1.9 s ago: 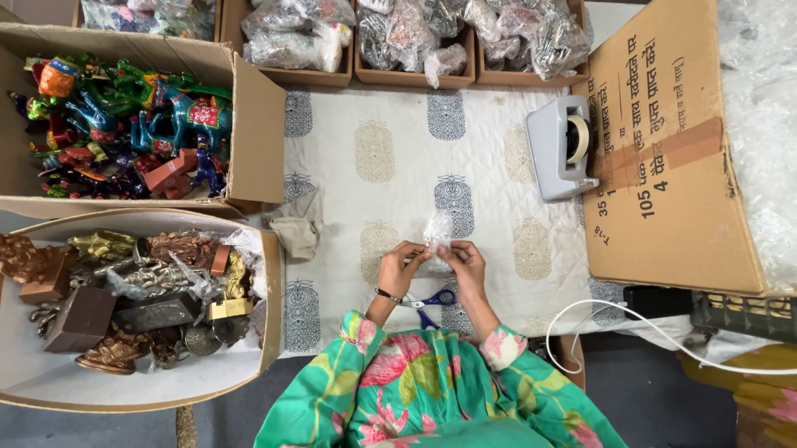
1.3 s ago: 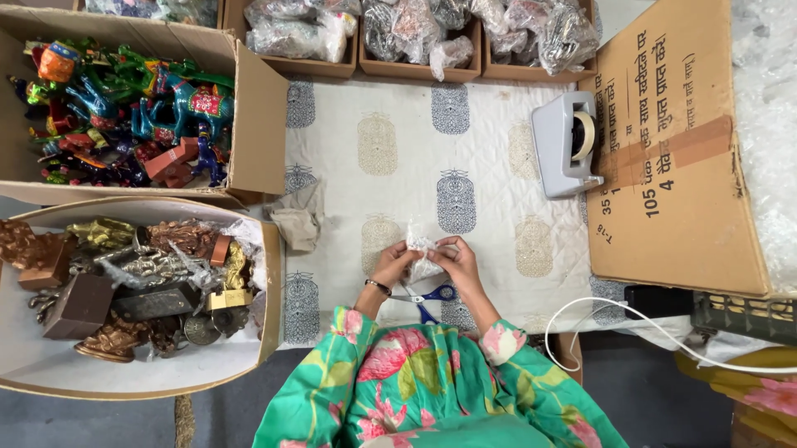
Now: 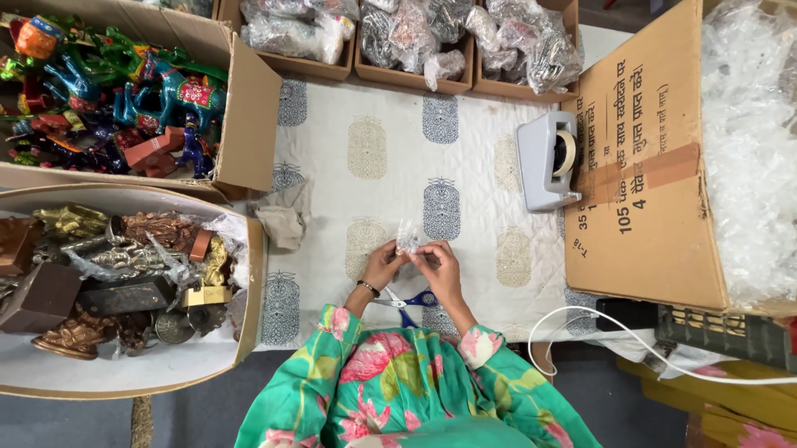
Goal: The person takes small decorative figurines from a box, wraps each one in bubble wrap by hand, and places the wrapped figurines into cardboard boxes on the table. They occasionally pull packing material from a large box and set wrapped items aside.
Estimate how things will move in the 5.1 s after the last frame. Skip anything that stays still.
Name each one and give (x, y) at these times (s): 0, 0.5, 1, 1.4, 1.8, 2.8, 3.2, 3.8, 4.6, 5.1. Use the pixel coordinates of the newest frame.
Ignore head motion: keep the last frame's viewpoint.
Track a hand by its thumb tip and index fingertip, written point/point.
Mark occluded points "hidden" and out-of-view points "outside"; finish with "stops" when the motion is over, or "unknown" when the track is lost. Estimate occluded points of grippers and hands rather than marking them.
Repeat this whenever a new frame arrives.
small bubble-wrapped figurine: (407, 243) (411, 245) (414, 247) (413, 255) (415, 254) (416, 258) (418, 256) (418, 255) (414, 257) (416, 246)
right hand: (412, 255)/(417, 253) (420, 255)/(439, 238) (418, 259)/(424, 244) (413, 264)/(420, 247) (413, 260)/(421, 243) (423, 264)/(422, 247) (423, 265)/(424, 256) (429, 256)/(429, 260) (422, 257)/(428, 246) (430, 251)/(436, 239)

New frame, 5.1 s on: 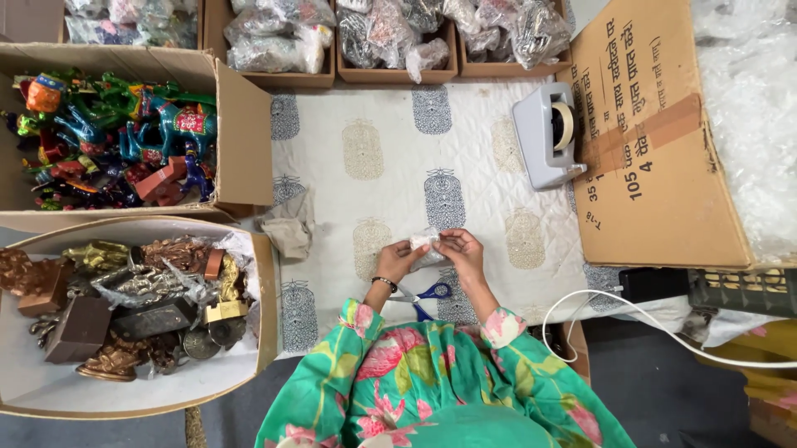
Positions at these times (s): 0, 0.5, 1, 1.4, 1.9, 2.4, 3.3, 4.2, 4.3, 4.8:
small bubble-wrapped figurine: (425, 241) (425, 241) (420, 243) (420, 229) (430, 227) (434, 229) (433, 227) (433, 225) (431, 224) (426, 223)
strip of clear tape: hidden hidden hidden hidden hidden (594, 160) (596, 177) (594, 175) (592, 174) (588, 178)
left hand: (425, 247)/(421, 245) (428, 250)/(423, 247) (424, 250)/(422, 248) (421, 229)/(417, 234) (431, 226)/(425, 228) (435, 228)/(428, 228) (433, 228)/(429, 231) (433, 226)/(428, 228) stops
right hand: (438, 244)/(443, 232) (437, 244)/(439, 230) (440, 251)/(433, 240) (508, 217)/(508, 202) (593, 155)/(597, 163) (595, 160)/(595, 159) (598, 177)/(606, 184) (588, 181)/(601, 188) stops

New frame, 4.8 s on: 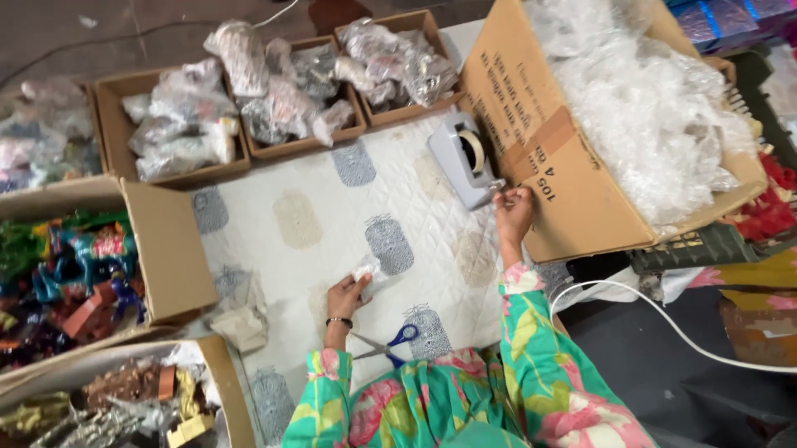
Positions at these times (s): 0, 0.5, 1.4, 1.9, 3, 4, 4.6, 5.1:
small bubble-wrapped figurine: (366, 273) (364, 270) (367, 270) (368, 271) (368, 268) (381, 280) stops
strip of clear tape: (497, 189) (448, 256) hidden hidden hidden hidden hidden hidden
left hand: (368, 278)/(366, 279) (367, 276)/(366, 275) (370, 278)/(366, 276) (372, 279)/(365, 274) (371, 272)/(368, 271) (385, 303)/(375, 277) (393, 312)/(365, 263) (393, 306)/(343, 263)
right hand: (495, 195)/(509, 196) (458, 242)/(466, 236) (377, 271)/(385, 269) (374, 271)/(387, 269) (377, 270)/(393, 278) (419, 241)/(406, 260) (360, 279)/(360, 253) (392, 245)/(395, 225)

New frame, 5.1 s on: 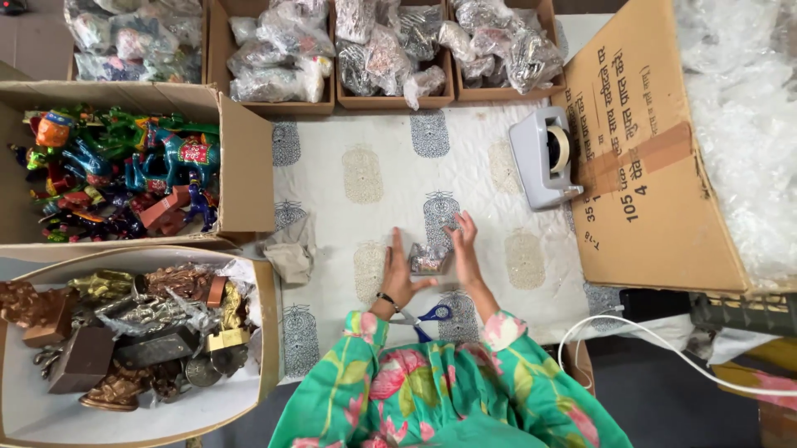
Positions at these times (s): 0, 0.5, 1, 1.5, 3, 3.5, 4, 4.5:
small bubble-wrapped figurine: (430, 260) (422, 261) (426, 251) (435, 246) (275, 101) (291, 74) (283, 66) (283, 66)
left hand: (440, 289)/(403, 233) (412, 273)/(399, 252) (423, 263)/(422, 249) (423, 262)/(407, 242) (290, 88)/(273, 96) (308, 91)/(296, 68) (343, 105)/(302, 65) (367, 156)/(332, 115)
right hand: (458, 229)/(463, 210) (434, 263)/(433, 247) (438, 264)/(435, 259) (449, 251)/(443, 247) (466, 238)/(445, 247) stops

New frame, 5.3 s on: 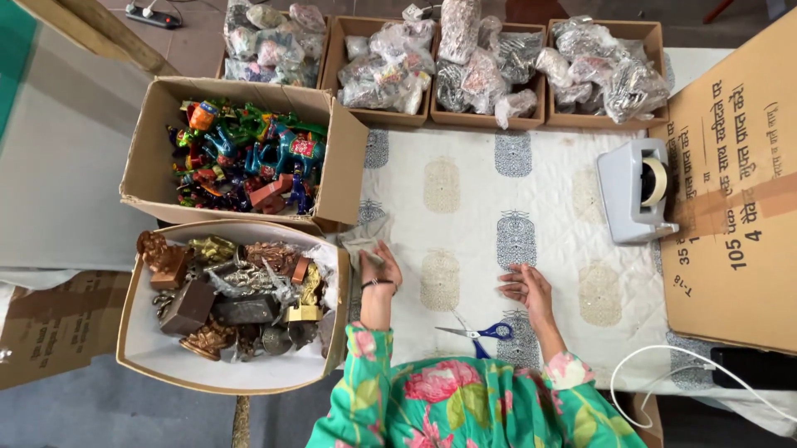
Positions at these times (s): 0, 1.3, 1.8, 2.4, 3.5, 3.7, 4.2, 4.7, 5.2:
crumpled beige cloth: (364, 249) (515, 253) (519, 248) (517, 242) (520, 248) (518, 251) (515, 253) (532, 267) (483, 259)
dark horse figurine with red saddle: hidden hidden hidden hidden hidden (225, 185) (363, 211) (488, 259) (479, 276)
left hand: (362, 248)/(381, 244) (237, 191)/(238, 186) (227, 203)/(199, 189) (188, 181)/(188, 178) (255, 190)/(235, 178) (254, 197)/(243, 191) (344, 220)/(344, 195) (479, 267)/(467, 261) (466, 260)/(464, 243)
right hand: (527, 265)/(510, 266) (519, 265)/(525, 249) (518, 258)/(527, 245) (519, 253)/(528, 241) (518, 256)/(528, 246) (518, 262)/(528, 247) (512, 263)/(524, 248) (529, 278)/(536, 265) (499, 276)/(490, 263)

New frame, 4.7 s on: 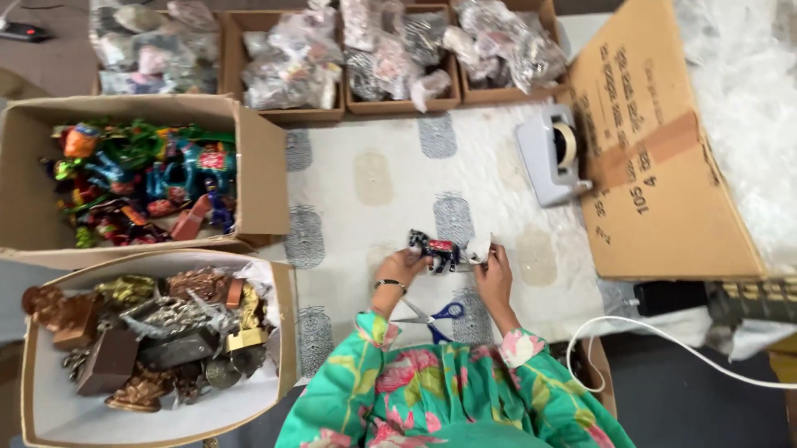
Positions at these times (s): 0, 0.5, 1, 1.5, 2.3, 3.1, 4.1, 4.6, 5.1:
crumpled beige cloth: (477, 251) (428, 253) (466, 256) (443, 242) (453, 231) (438, 245) (466, 299) (440, 266) (438, 251)
dark horse figurine with red saddle: (436, 250) (430, 268) (439, 235) (432, 254) (440, 248) (438, 255) (444, 248) (440, 243) (440, 239)
left hand: (429, 260)/(416, 255) (415, 254)/(410, 238) (422, 251)/(413, 241) (423, 256)/(420, 243) (424, 255)/(420, 241) (423, 254)/(419, 240) (422, 254)/(418, 240) (420, 252)/(415, 238) (408, 244)/(412, 239)
right hand: (476, 262)/(481, 248) (448, 266)/(436, 255) (470, 272)/(471, 264) (450, 253)/(435, 242) (468, 233)/(460, 221) (457, 250)/(444, 236) (461, 285)/(458, 286) (452, 278)/(443, 265) (439, 270)/(434, 235)

